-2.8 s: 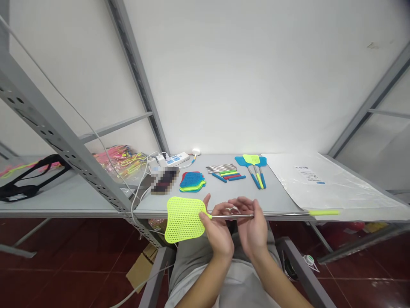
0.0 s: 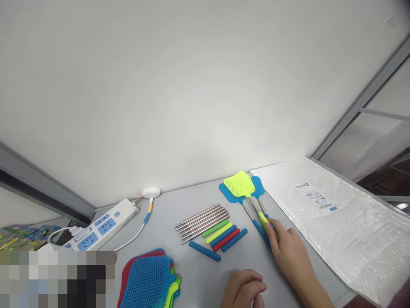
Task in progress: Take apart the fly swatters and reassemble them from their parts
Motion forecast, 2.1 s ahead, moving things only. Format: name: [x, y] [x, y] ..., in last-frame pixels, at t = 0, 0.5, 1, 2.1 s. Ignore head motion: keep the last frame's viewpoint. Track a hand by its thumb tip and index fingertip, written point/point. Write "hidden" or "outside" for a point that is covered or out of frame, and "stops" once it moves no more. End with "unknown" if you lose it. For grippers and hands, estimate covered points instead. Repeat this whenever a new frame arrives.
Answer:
neon yellow fly swatter with telescopic handle: [250, 200] [253, 204] [255, 206] [250, 219]
right hand: [266, 227]/[265, 222] [265, 228]/[269, 229] [269, 230]/[268, 230] [201, 257]/[205, 261]

